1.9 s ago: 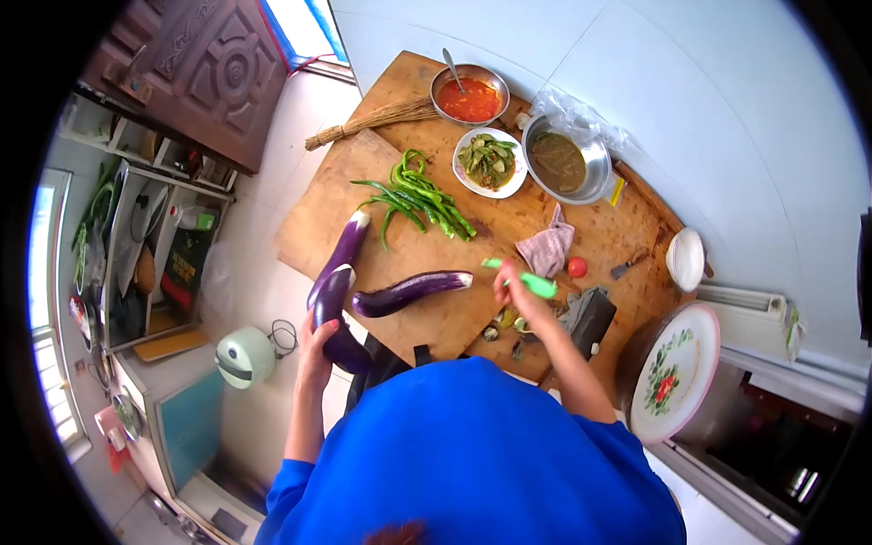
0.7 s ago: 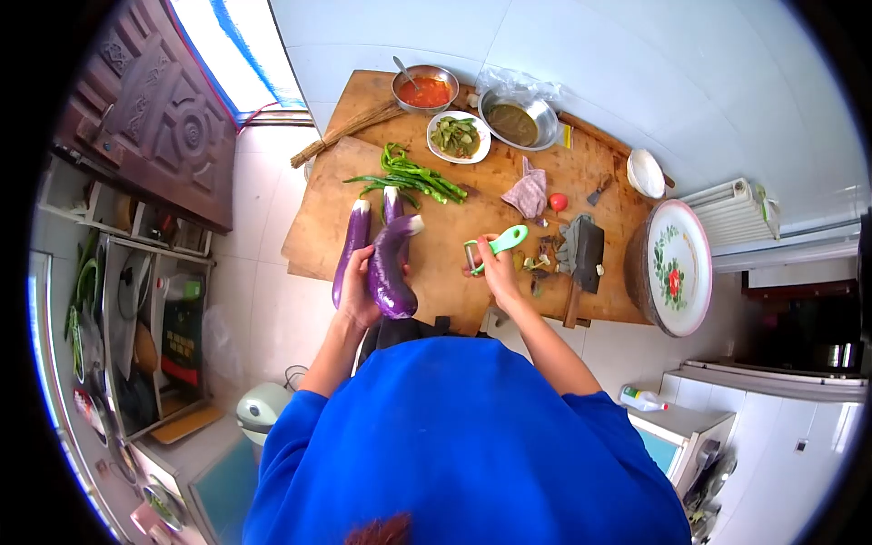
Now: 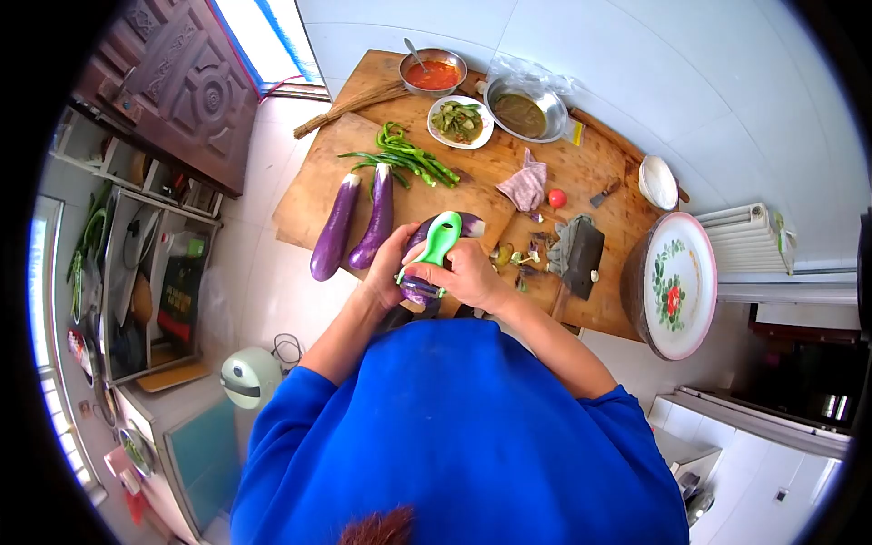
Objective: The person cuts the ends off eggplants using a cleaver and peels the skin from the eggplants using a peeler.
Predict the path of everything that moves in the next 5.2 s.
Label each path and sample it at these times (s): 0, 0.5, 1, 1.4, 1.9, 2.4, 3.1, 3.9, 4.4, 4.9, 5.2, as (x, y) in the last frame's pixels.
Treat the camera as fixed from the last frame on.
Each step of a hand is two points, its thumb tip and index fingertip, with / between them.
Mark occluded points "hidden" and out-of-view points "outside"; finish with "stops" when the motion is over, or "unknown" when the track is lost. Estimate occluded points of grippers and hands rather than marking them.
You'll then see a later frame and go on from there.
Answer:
green peeler: (436, 247) (445, 235) (525, 205) (485, 208) (490, 189) (473, 203) (505, 187) (470, 208) (516, 196) (453, 245) (469, 216)
curved eggplant: (424, 256) (423, 265) (422, 255) (421, 239) (439, 265) (439, 273) (436, 259) (437, 267) (441, 247) (438, 252) (444, 264)
left hand: (412, 220)/(434, 232) (410, 229)/(436, 240) (406, 233)/(429, 244) (401, 214)/(432, 226) (422, 229)/(451, 245) (426, 237)/(450, 247) (411, 235)/(444, 250) (421, 233)/(452, 244) (415, 232)/(450, 242) (423, 233)/(449, 242) (428, 244)/(453, 253)
right hand: (409, 270)/(411, 262) (415, 257)/(416, 259) (501, 203)/(503, 207) (460, 219)/(450, 218) (465, 199)/(459, 200) (440, 226)/(438, 227) (480, 196)/(478, 201) (442, 223)/(441, 221) (512, 210)/(522, 213) (434, 254)/(438, 248) (443, 238)/(441, 237)

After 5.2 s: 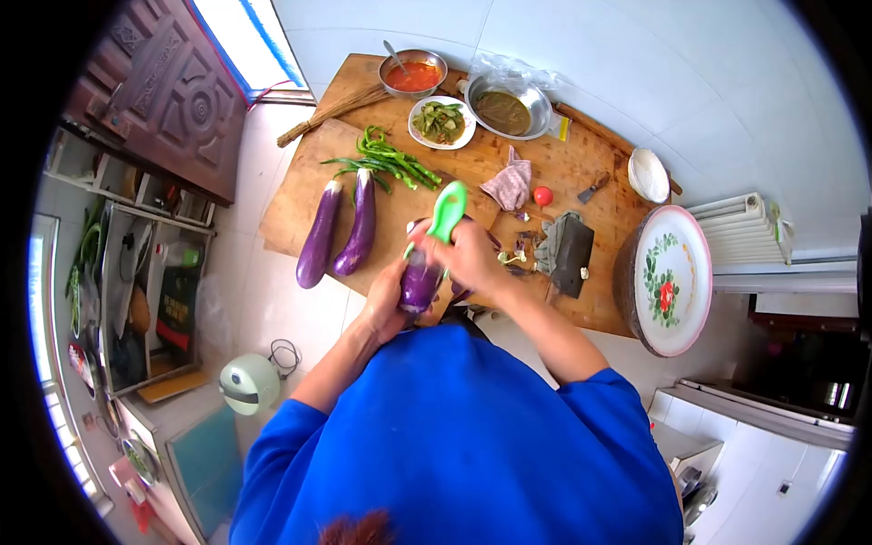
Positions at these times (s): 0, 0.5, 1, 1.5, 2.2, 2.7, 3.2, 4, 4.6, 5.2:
green peeler: (441, 221) (464, 182) (497, 206) (485, 212) (470, 219) (488, 187) (483, 186) (468, 185) (451, 256) (471, 192)
curved eggplant: (421, 270) (435, 278) (438, 260) (436, 277) (425, 279) (441, 283) (445, 285) (436, 286) (418, 239) (443, 288)
left hand: (404, 250)/(429, 258) (408, 268)/(431, 266) (417, 280)/(431, 260) (417, 283)/(435, 272) (409, 267)/(425, 267) (422, 297)/(436, 286) (421, 311)/(437, 297) (407, 311)/(441, 307) (398, 230)/(432, 240) (428, 264)/(454, 285)
right hand: (415, 245)/(414, 243) (441, 201)/(440, 203) (473, 205)/(465, 207) (450, 221)/(437, 225) (436, 233)/(424, 235) (458, 202)/(450, 205) (460, 200)/(456, 202) (444, 206)/(434, 213) (415, 263)/(410, 255) (444, 214)/(439, 209)

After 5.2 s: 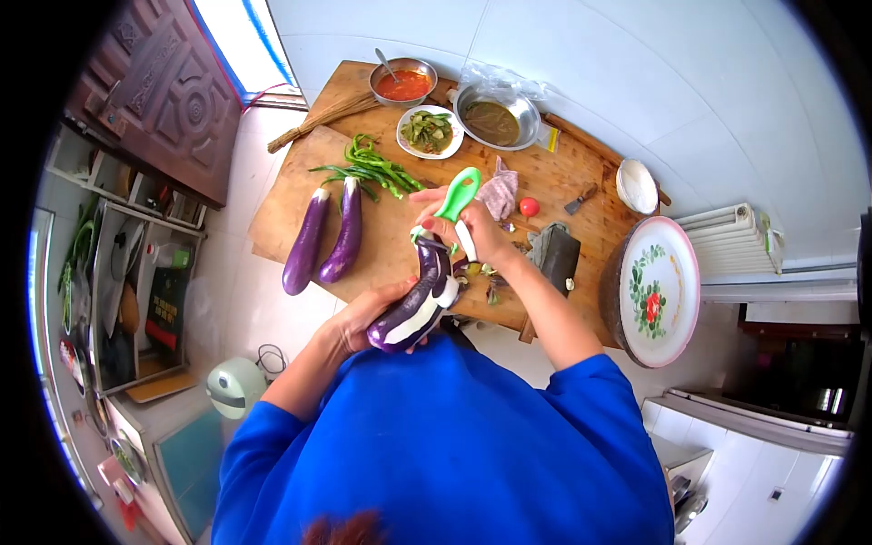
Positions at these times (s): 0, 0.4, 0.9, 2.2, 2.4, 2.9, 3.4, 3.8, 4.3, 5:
green peeler: (452, 203) (475, 198) (437, 246) (433, 242) (454, 214) (493, 199) (453, 221) (440, 234) (494, 211) (504, 212)
curved eggplant: (424, 298) (414, 261) (415, 255) (405, 265) (411, 277) (395, 265) (409, 275) (406, 276) (395, 255) (401, 255)
left hand: (408, 275)/(434, 295) (403, 251)/(426, 269) (404, 241)/(431, 254) (391, 234)/(428, 243) (397, 248)/(428, 260) (384, 248)/(408, 258) (396, 240)/(424, 259) (392, 240)/(423, 259) (394, 242)/(392, 245) (408, 244)/(408, 253)
right hand: (424, 226)/(420, 220) (459, 207)/(465, 202) (406, 260)/(403, 257) (399, 262)/(401, 253) (419, 227)/(426, 219) (463, 201)/(469, 189) (423, 233)/(425, 222) (411, 244)/(418, 231) (475, 203)/(476, 204) (481, 204)/(473, 210)

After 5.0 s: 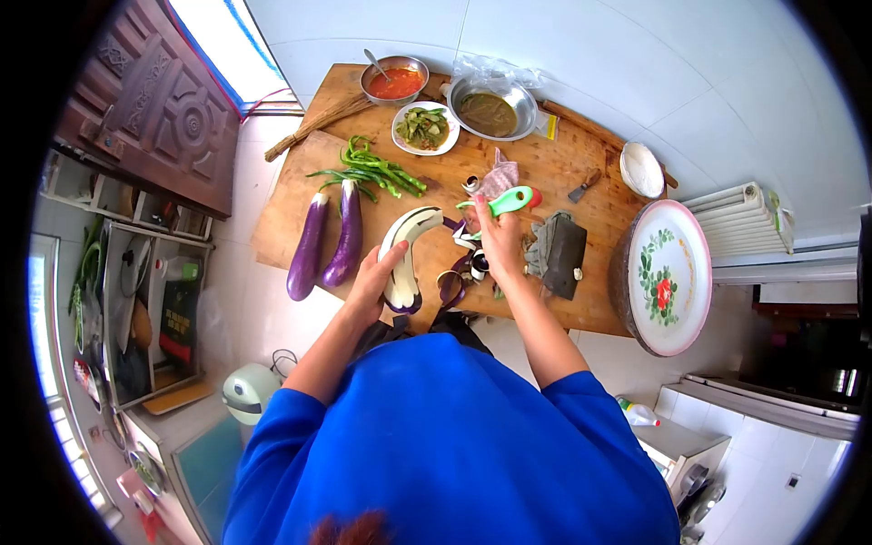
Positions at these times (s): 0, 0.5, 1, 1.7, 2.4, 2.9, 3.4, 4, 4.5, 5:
green peeler: (501, 204) (496, 198) (487, 178) (475, 231) (491, 245) (527, 228) (514, 255) (455, 291) (492, 234) (459, 282)
curved eggplant: (399, 255) (399, 250) (397, 251) (387, 248) (413, 243) (418, 229) (395, 236) (389, 246) (398, 254) (395, 258)
left hand: (404, 244)/(406, 252) (389, 237)/(406, 246) (394, 236)/(407, 245) (374, 230)/(397, 231) (389, 230)/(415, 225) (414, 232)/(432, 207) (390, 213)/(404, 210) (373, 213)/(407, 221) (368, 210)/(403, 214) (377, 214)/(404, 232)
right hand: (477, 198)/(471, 205) (476, 193)/(478, 198) (468, 183)/(474, 195) (439, 227)/(434, 224) (447, 231)/(442, 211) (510, 213)/(477, 215) (487, 244)/(460, 240) (424, 281)/(417, 262) (467, 225)/(453, 224) (419, 291)/(411, 275)

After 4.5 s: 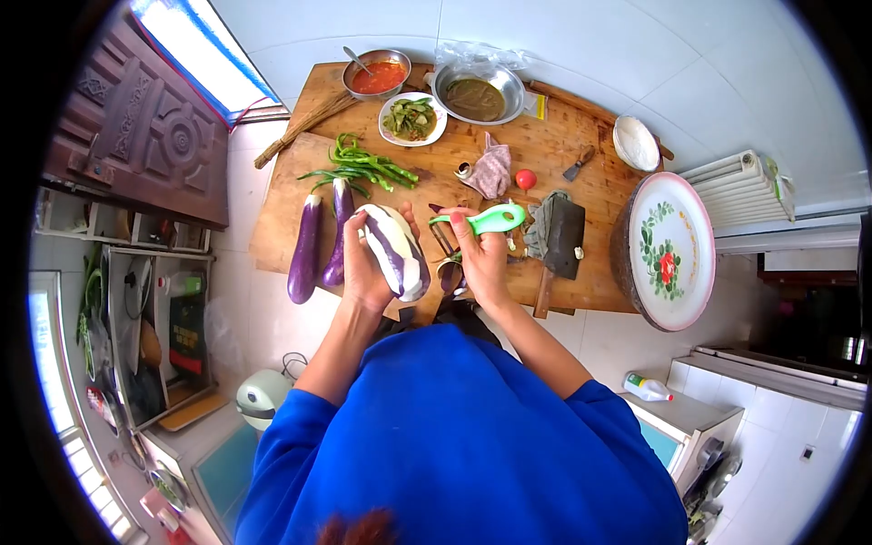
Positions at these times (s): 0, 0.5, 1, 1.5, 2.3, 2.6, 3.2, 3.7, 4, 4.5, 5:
green peeler: (485, 221) (453, 273) (490, 219) (518, 209) (506, 207) (439, 223) (407, 247) (544, 236) (566, 257) (531, 234) (529, 238)
curved eggplant: (392, 249) (390, 254) (383, 257) (371, 282) (422, 276) (424, 275) (376, 250) (434, 212) (440, 187) stops
pile of eggplant peels: (452, 266) (452, 266) (452, 266) (482, 246) (506, 222) stops
left hand: (358, 208)/(394, 208) (367, 211)/(396, 226) (372, 226)/(383, 237) (359, 260)/(360, 261) (419, 257)/(415, 263) (425, 259)/(417, 263) (384, 239)/(378, 241) (448, 209)/(434, 207) (437, 206)/(415, 188) (362, 263)/(337, 236) (317, 259)/(289, 252)
right hand: (458, 213)/(445, 213) (413, 285)/(404, 270) (488, 216)/(496, 220) (509, 205)/(495, 205) (490, 216)/(488, 227) (435, 220)/(423, 224) (407, 247)/(395, 254) (529, 234)/(524, 237) (548, 256)/(543, 258) (513, 236)/(510, 234) (512, 234)/(509, 231)

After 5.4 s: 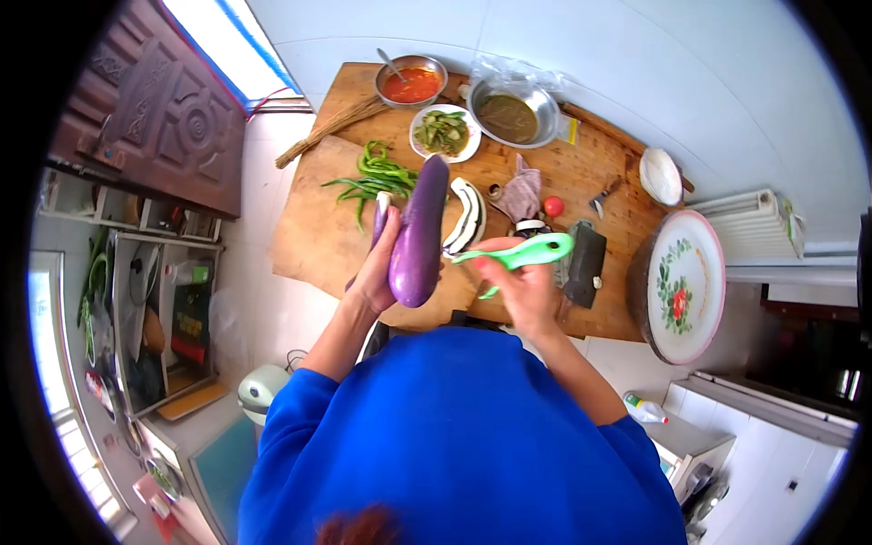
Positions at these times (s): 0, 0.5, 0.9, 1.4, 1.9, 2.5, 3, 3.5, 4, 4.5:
green peeler: (522, 253) (499, 292) (503, 316) (559, 240) (568, 227) (539, 287) (613, 213) (565, 271) (520, 307) (532, 301)
long straight eggplant: (420, 232) (483, 250) (486, 251) (504, 255) (508, 261) (517, 246) (521, 267) (505, 239) (518, 236) (507, 233)
left hand: (386, 212)/(429, 229) (469, 223)/(499, 241) (472, 227)/(501, 242) (480, 227)/(516, 257) (474, 234)/(519, 262) (501, 220)/(532, 243) (507, 238)/(539, 264) (490, 220)/(521, 240) (504, 219)/(529, 240) (494, 216)/(518, 234)
right hand: (481, 260)/(482, 248) (468, 298)/(470, 286) (474, 310)/(478, 299) (519, 253)/(519, 241) (585, 225)/(588, 222) (508, 293)/(512, 281) (588, 207)/(586, 204) (534, 274)/(535, 262) (503, 305)/(508, 291) (503, 305)/(509, 293)

